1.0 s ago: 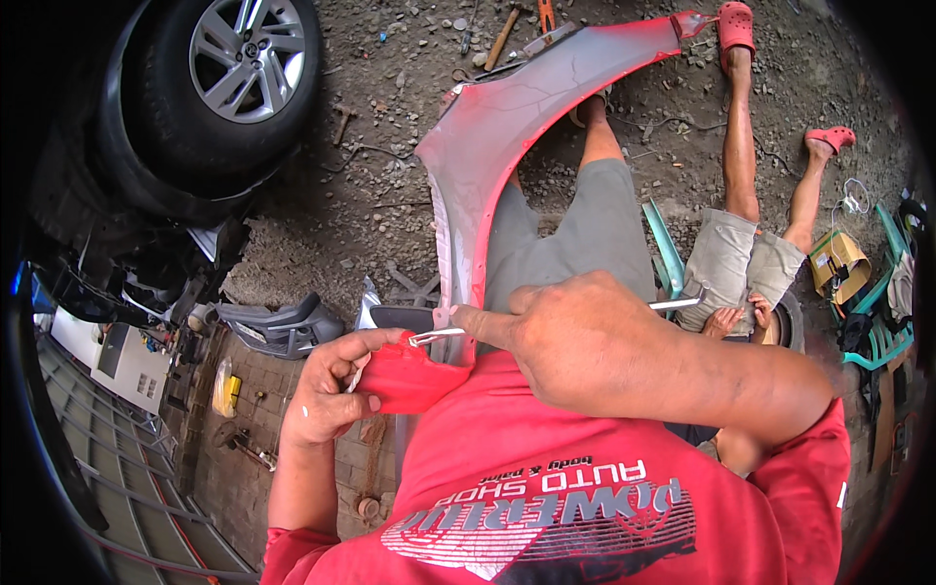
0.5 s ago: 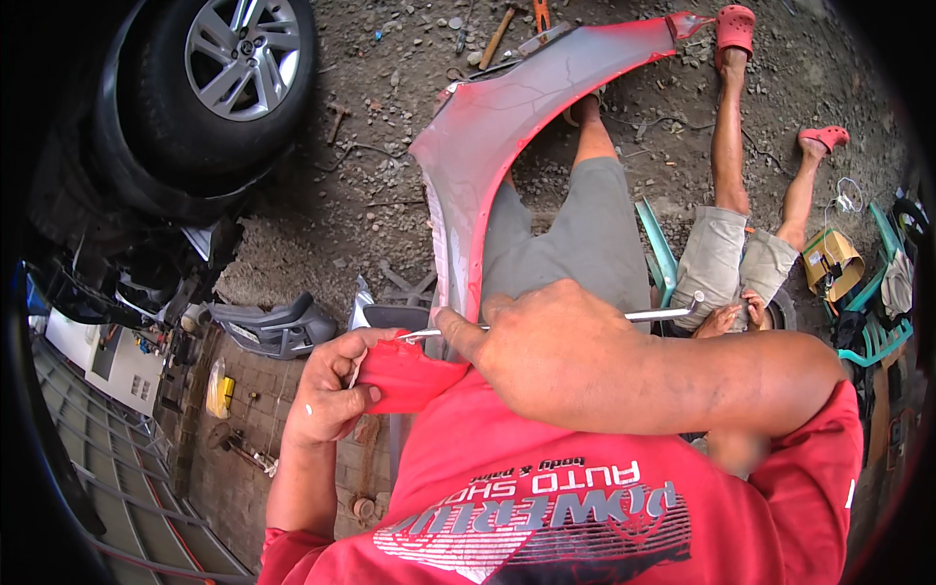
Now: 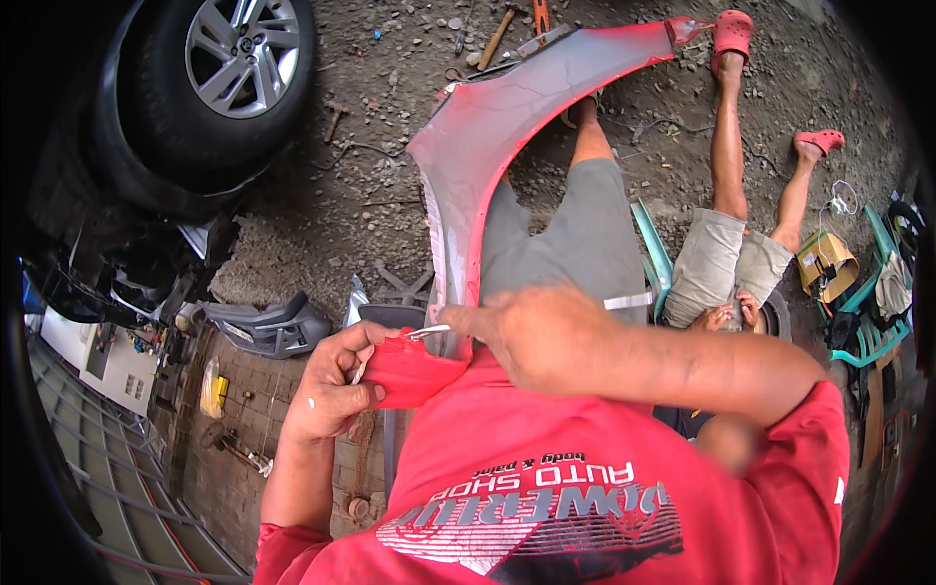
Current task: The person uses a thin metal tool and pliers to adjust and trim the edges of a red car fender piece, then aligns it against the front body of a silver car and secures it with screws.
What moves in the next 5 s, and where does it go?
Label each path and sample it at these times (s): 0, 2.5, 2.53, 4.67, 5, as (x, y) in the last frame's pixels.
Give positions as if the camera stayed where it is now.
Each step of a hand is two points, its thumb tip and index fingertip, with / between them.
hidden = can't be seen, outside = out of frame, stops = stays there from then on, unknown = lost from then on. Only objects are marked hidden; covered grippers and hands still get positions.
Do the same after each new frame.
red car fender: (483, 126) (453, 164) (462, 166) outside hidden
left hand: (378, 399)/(400, 341) (416, 320)/(405, 306) (416, 318)/(402, 306) (246, 516)/(246, 504) (246, 375)/(246, 358)

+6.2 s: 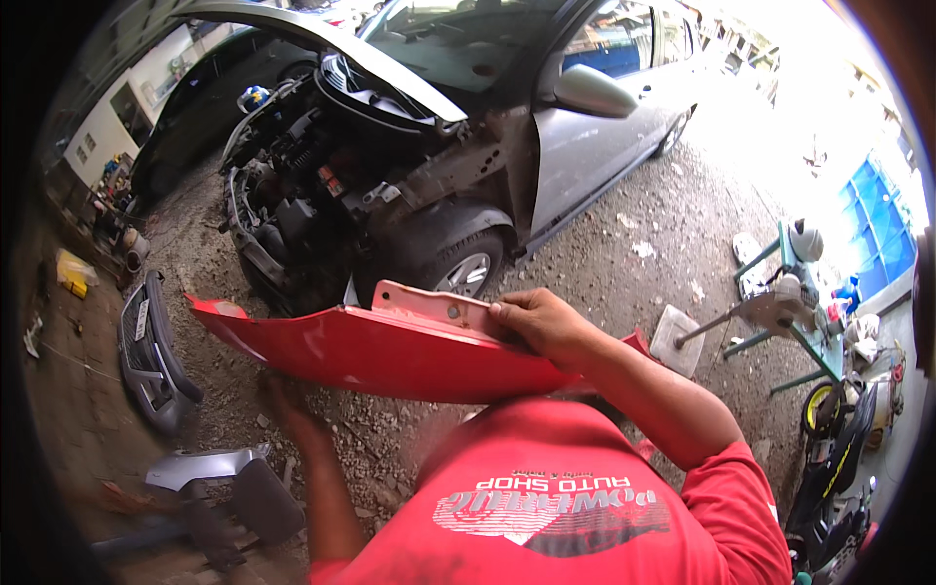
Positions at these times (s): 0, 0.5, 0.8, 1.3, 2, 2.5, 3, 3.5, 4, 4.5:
red car fender: (409, 358) (468, 398) (595, 363) (598, 362) (594, 385) (577, 394) (582, 383) (583, 376) (584, 388) (581, 358)
left hand: (280, 380)/(270, 363) (456, 412)/(441, 332) (488, 424)/(468, 392) (470, 438)/(443, 412) (474, 442)/(446, 416) (485, 437)/(460, 405) (527, 407)/(508, 403) (566, 399)/(554, 398) (566, 409)/(562, 401) (546, 387)/(537, 380)
right hand: (492, 305)/(486, 325) (487, 355)/(490, 361) (498, 386)/(502, 372) (663, 323)/(663, 302) (628, 345)/(623, 336) (618, 334)/(626, 349) (609, 329)/(620, 339) (600, 329)/(610, 338) (613, 354)/(616, 343) (645, 347)/(649, 329)

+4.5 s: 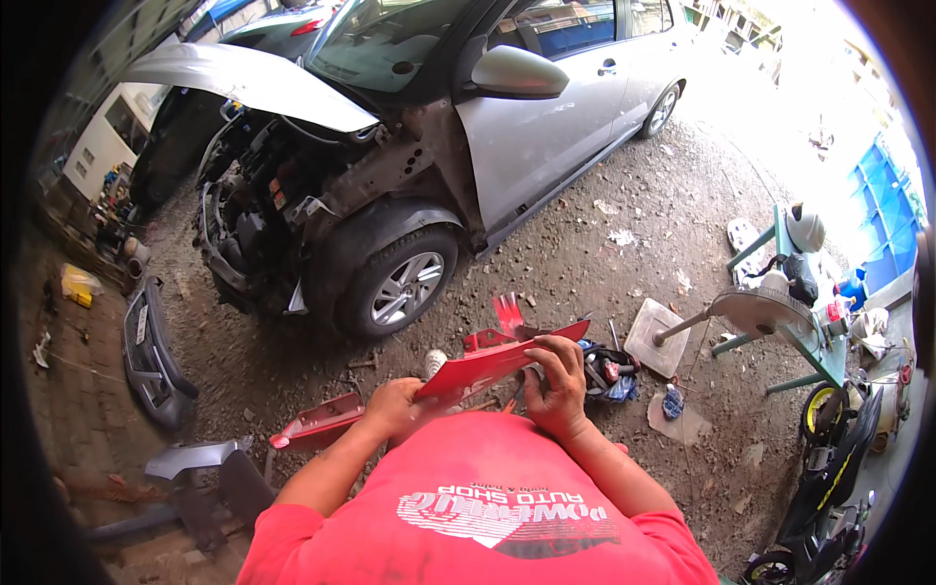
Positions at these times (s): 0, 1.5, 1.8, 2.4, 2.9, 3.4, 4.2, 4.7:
red car fender: (461, 377) (422, 249) (430, 235) (435, 236) (410, 213) (399, 194) (402, 181) (403, 179)
left hand: (435, 402)/(431, 394) (393, 271)/(394, 273) (401, 259)/(402, 260) (406, 256)/(403, 257) (387, 233)/(384, 236) (375, 209)/(373, 212) (378, 196)/(375, 202) (379, 189)/(378, 195)
right hand: (530, 371)/(530, 351) (481, 221)/(499, 218) (486, 207)/(499, 206) (491, 209)/(501, 206) (467, 184)/(474, 172) (452, 167)/(469, 157) (456, 149)/(472, 144) (457, 152)/(472, 148)

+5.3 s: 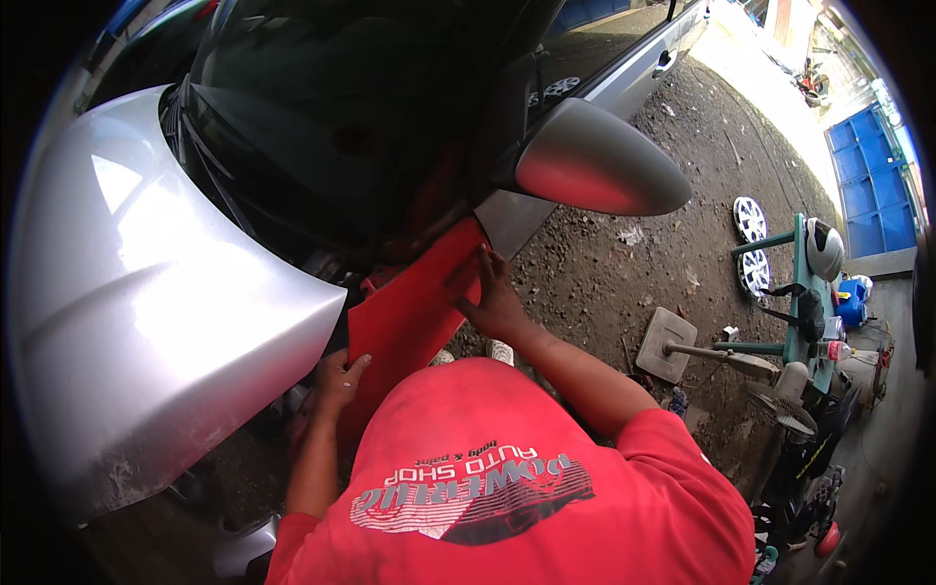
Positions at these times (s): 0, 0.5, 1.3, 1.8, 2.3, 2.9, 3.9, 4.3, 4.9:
red car fender: (405, 319) (398, 319) (401, 307) (382, 362) (377, 382) (377, 373) (375, 364) (366, 384) (368, 385)
left hand: (368, 356)/(365, 349) (361, 356)/(358, 348) (359, 352)/(358, 346) (348, 387)/(323, 371) (327, 428)/(300, 423) (325, 420)/(297, 415) (320, 412)/(300, 410) (317, 418)/(298, 419) (325, 413)/(302, 451)
right hand: (456, 301)/(488, 243) (446, 308)/(479, 247) (441, 304)/(478, 242) (472, 293)/(494, 232) (481, 280)/(505, 225) (482, 276)/(505, 220) (498, 217)/(487, 203) (484, 229)/(495, 203) (476, 228)/(488, 204)

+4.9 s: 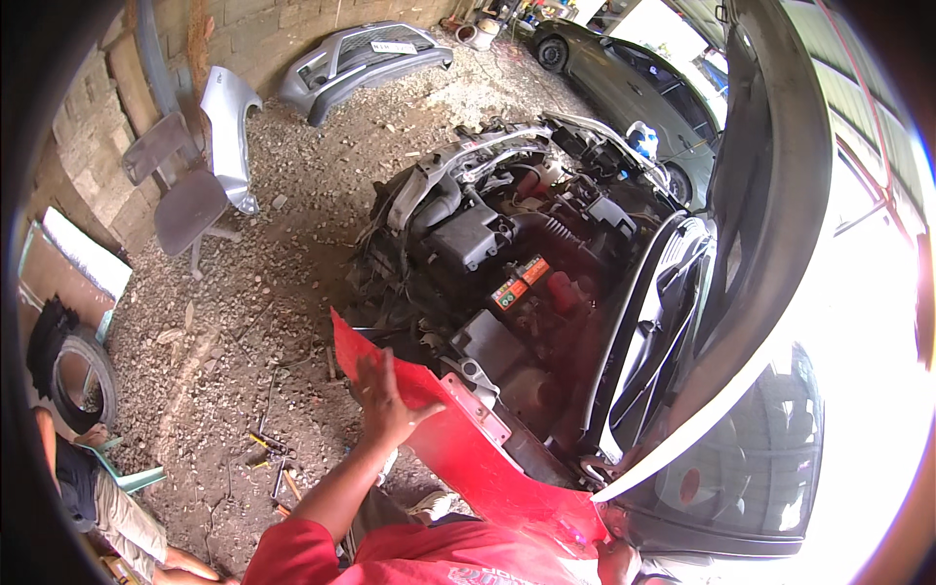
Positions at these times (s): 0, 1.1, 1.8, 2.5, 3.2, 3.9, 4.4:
red car fender: (465, 456) (471, 427) (491, 443) (496, 442) (500, 438) (489, 432) (489, 428)
left hand: (441, 407)/(386, 354) (433, 463)/(467, 466) (458, 477)/(481, 480) (462, 484)/(480, 484) (471, 488)/(481, 491) (475, 490)/(482, 495) (480, 489)/(484, 484)
right hand: (595, 541)/(610, 545) (617, 537)/(628, 544) (617, 533)/(630, 542) (617, 528)/(634, 511) (626, 523)/(639, 502) (622, 521)/(634, 505) (616, 521)/(625, 505)

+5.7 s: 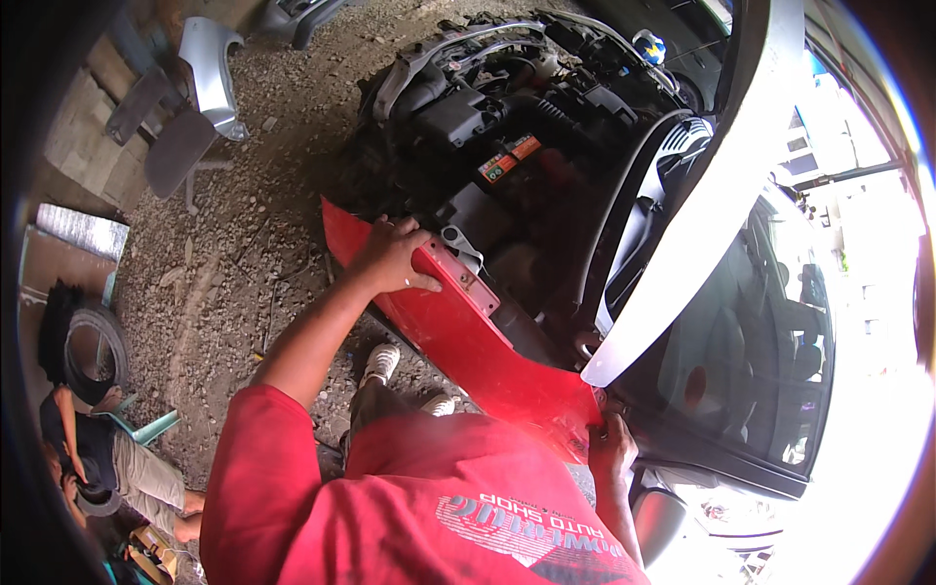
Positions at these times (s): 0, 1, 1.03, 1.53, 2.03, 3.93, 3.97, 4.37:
red car fender: (461, 336) (459, 341) (458, 342) (481, 358) (476, 358) (583, 413) (583, 413) (546, 412)
left hand: (436, 286)/(425, 233) (475, 292)/(475, 237) (479, 293)/(480, 240) (583, 269)/(589, 253) (598, 242)/(597, 240) (552, 406)/(547, 403) (554, 407)/(549, 403) (566, 395)/(570, 368)
right hand: (594, 428)/(604, 420) (593, 430)/(607, 421) (593, 431)/(607, 422) (593, 431)/(606, 422) (589, 429)/(603, 418) (554, 415)/(564, 416) (560, 416)/(569, 416) (605, 409)/(609, 408)

